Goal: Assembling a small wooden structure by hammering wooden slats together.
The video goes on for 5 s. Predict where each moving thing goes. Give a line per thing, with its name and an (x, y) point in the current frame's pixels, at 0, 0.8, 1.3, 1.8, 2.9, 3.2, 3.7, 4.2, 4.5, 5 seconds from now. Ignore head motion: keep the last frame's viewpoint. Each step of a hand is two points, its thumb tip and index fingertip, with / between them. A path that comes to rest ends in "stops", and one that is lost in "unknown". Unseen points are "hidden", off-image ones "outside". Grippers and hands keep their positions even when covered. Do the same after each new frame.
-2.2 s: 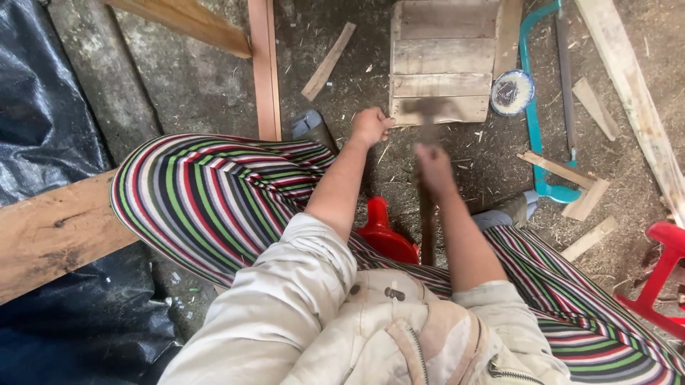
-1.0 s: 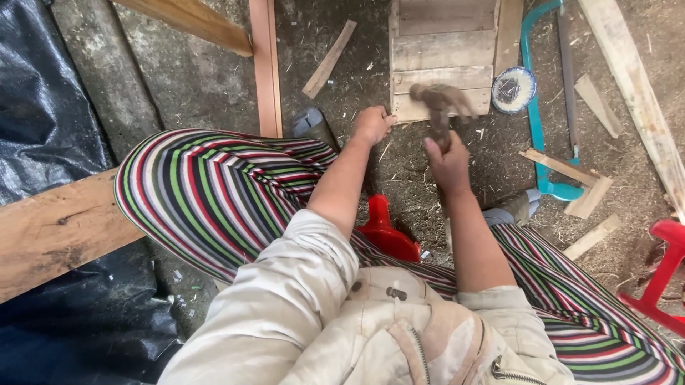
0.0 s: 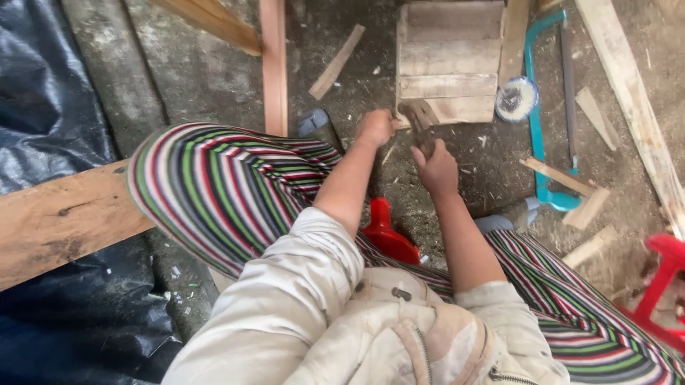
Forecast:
claw hammer with wooden handle: (430, 160) (480, 187) (473, 204) (443, 215) hidden hidden (384, 320) stops
left hand: (397, 123)/(393, 130) (416, 113)/(411, 97) (469, 199)/(474, 187) (508, 197)/(514, 179) outside outside (559, 135)/(573, 123) (470, 208)/(482, 197) (457, 214)/(475, 208) (450, 214)/(456, 190)
right hand: (411, 148)/(430, 152) (487, 152)/(515, 153) (476, 177)/(498, 183) (441, 194)/(468, 194) (400, 285)/(407, 249) (387, 301)/(390, 264) (304, 341)/(296, 319) (473, 290)/(464, 238) (518, 259)/(512, 195) (523, 267)/(512, 200)

